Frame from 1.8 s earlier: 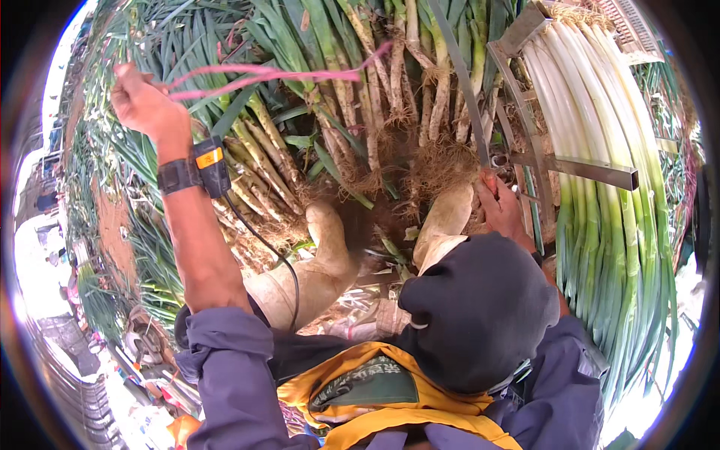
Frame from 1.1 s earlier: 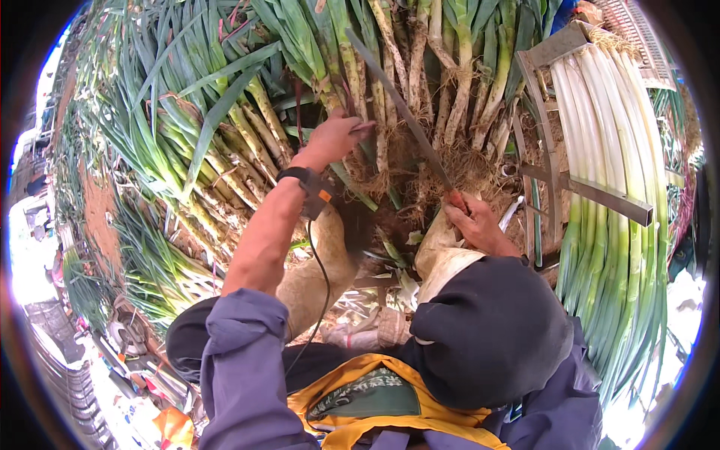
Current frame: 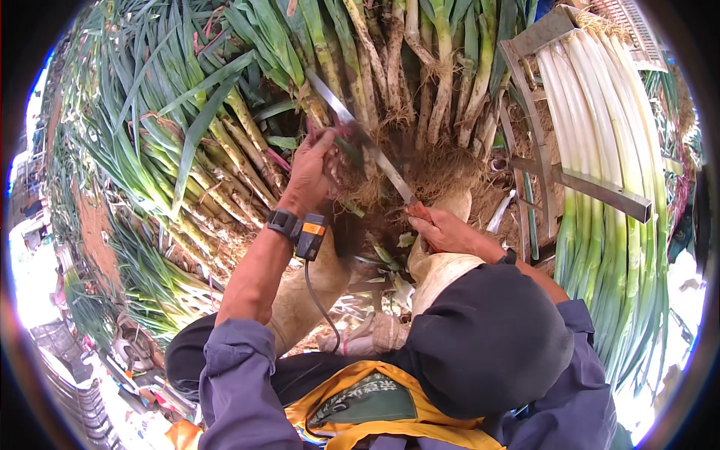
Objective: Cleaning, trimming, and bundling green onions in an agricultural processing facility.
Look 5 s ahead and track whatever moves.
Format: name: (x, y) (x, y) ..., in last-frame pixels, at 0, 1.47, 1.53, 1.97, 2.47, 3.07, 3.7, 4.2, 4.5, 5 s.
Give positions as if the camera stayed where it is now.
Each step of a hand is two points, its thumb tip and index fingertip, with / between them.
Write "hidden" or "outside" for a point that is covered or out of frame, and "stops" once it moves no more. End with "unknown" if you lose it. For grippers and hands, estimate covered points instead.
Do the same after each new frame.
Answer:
pink plastic string: (321, 137) (166, 82) (114, 93) (102, 214) hidden hidden hidden hidden hidden hidden
long straight green onion: (368, 43) hidden hidden hidden hidden hidden (363, 48) (330, 51) (350, 71) (322, 153)
left hand: (329, 128)/(332, 128) (90, 67)/(107, 49) unknown
right hand: (414, 218)/(415, 220) (512, 318)/(511, 317) (516, 305)/(512, 306) (573, 269)/(573, 261) (528, 227)/(531, 208) unknown

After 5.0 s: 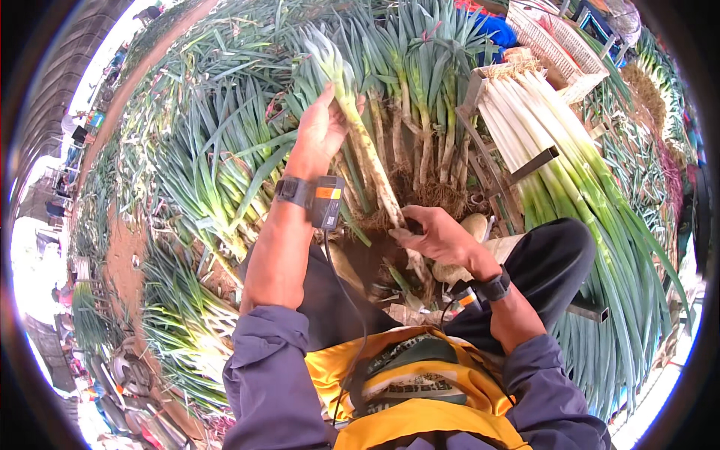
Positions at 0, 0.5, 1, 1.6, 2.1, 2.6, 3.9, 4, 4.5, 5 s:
long straight green onion: (360, 135) (334, 133) (284, 143) (270, 133) (307, 117) (312, 118) (296, 122) (289, 137) (271, 141) (291, 139)
left hand: (327, 84)/(344, 88) (301, 78)/(307, 72) (251, 88)/(255, 83) (207, 92)/(228, 79) (258, 76)/(268, 69) (269, 75)/(272, 68) (250, 76)/(251, 73) (229, 83)/(233, 79) (205, 94)/(238, 73) (220, 86)/(254, 70)
right hand: (393, 234)/(393, 228) (320, 106)/(327, 102) (295, 158)/(300, 158) (393, 204)/(400, 208) (315, 124)/(316, 113) (326, 127)/(329, 127) (349, 113)/(349, 113) (356, 161)/(359, 162) (307, 153)/(307, 145) (311, 148)/(313, 153)

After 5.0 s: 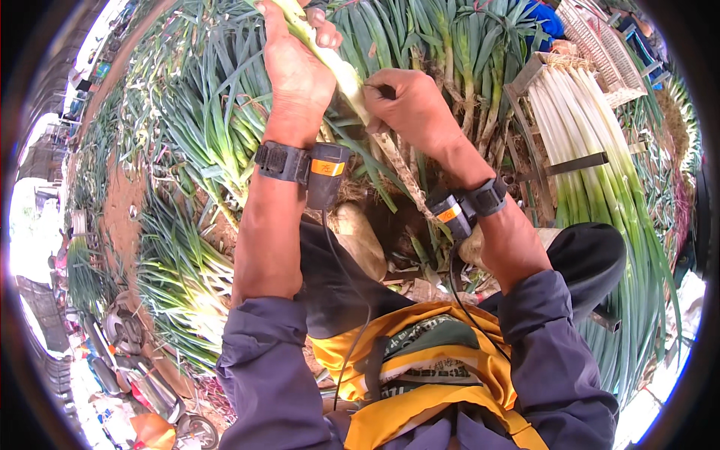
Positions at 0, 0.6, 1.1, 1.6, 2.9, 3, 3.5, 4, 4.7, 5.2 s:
long straight green onion: (347, 81) (323, 94) (326, 87) (332, 94) (338, 92) (337, 92) (335, 90) (333, 95) (330, 91) (308, 101)
left hand: (263, 6)/outside (222, 16)/(271, 0) (231, 12)/outside (244, 9)/(260, 11) (238, 9)/outside (239, 8)/outside (240, 10)/outside (222, 21)/(240, 15) (234, 22)/(243, 19) (200, 40)/(200, 37)
right hand: (368, 96)/(368, 101) (422, 112)/(417, 121) (368, 123)/(368, 106) (359, 138)/(362, 129) (358, 121)/(360, 114) (361, 126)/(367, 120) (370, 148)/(372, 141) (373, 122)/(363, 95) (373, 128)/(374, 119) (411, 189)/(416, 183)

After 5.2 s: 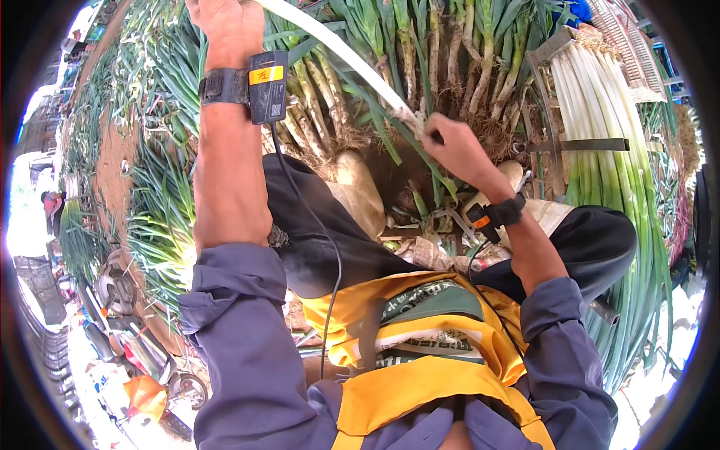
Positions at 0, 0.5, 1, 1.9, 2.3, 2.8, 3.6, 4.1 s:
long straight green onion: (321, 34) (287, 29) (316, 46) (286, 36) (298, 3) (296, 1) (370, 12) hidden
left hand: outside (174, 2)/outside outside (178, 13)/(193, 2) outside outside outside outside
right hand: (423, 140)/(429, 136) (405, 105)/(403, 91) (452, 144)/(455, 146) (428, 114)/(415, 128) (416, 76)/(413, 63) (408, 77)/(411, 77) (399, 39)/(386, 30) unknown

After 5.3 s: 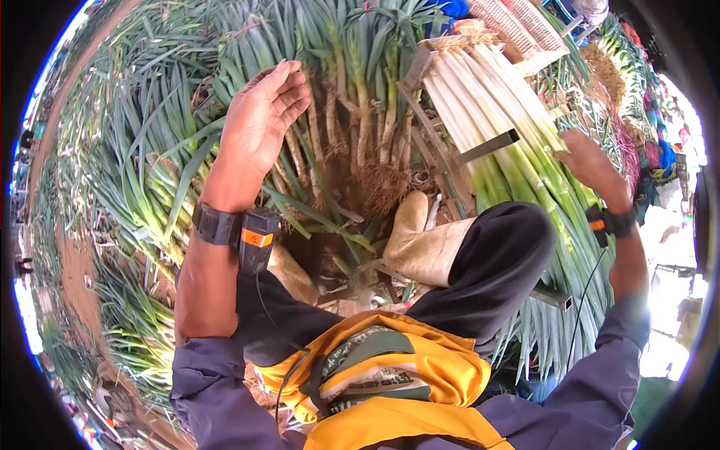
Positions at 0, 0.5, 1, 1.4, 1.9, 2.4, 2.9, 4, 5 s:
green onion with bent stalk: (340, 67) (336, 74) (329, 76) (285, 113) (243, 148) (215, 159) (207, 155) (224, 162) (123, 216)
left hand: (282, 68)/(296, 68) (208, 114)/(226, 105) (216, 148)/(232, 140) (259, 122)/(275, 132) (200, 68)/(218, 61) (162, 111)/(166, 101) (140, 105)/(147, 90) (135, 124)/(157, 107) (66, 246)/(83, 241)
right hand: (559, 150)/(563, 140) (352, 102)/(352, 100) (328, 113)/(336, 104) (279, 145)/(273, 144) (313, 251)/(299, 229) (260, 186)/(266, 152) (249, 173)/(255, 172) (267, 143)/(271, 130) (359, 209)/(359, 204)

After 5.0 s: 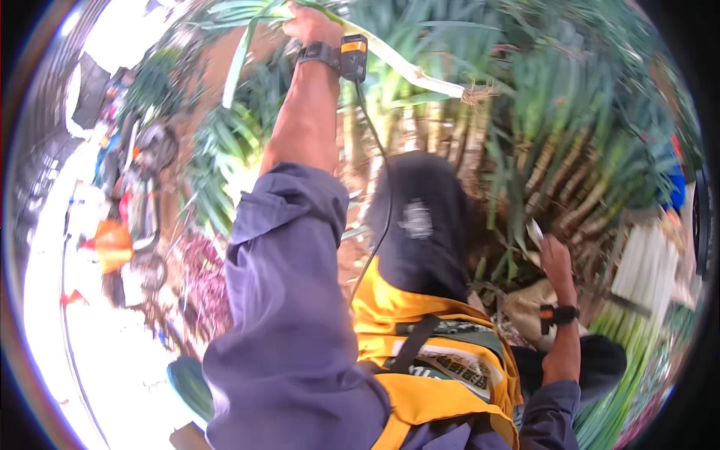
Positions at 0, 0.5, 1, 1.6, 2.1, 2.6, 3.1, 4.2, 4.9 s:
green onion with bent stalk: (377, 47) (275, 239) (225, 238) hidden hidden hidden hidden hidden hidden
thick dirty green onion: (521, 138) (521, 138) (521, 138) (530, 149) (525, 152) (509, 169) (532, 128) (515, 98) (504, 86)
left hand: (294, 4)/(306, 21) (207, 233)/(200, 233) (201, 164)/(207, 150) (549, 112)/(548, 110) (558, 114)/(555, 112) (566, 101)/(565, 102) (549, 89)/(547, 106) (574, 43)/(575, 40) (560, 39)/(559, 38)
right hand: (537, 247)/(538, 243) (494, 232)/(496, 228) (509, 215)/(511, 213) (532, 172)/(538, 176) (527, 176)/(534, 179) (504, 205)/(501, 201) (590, 164)/(575, 161) (577, 117)/(573, 112) (506, 258)/(512, 254)

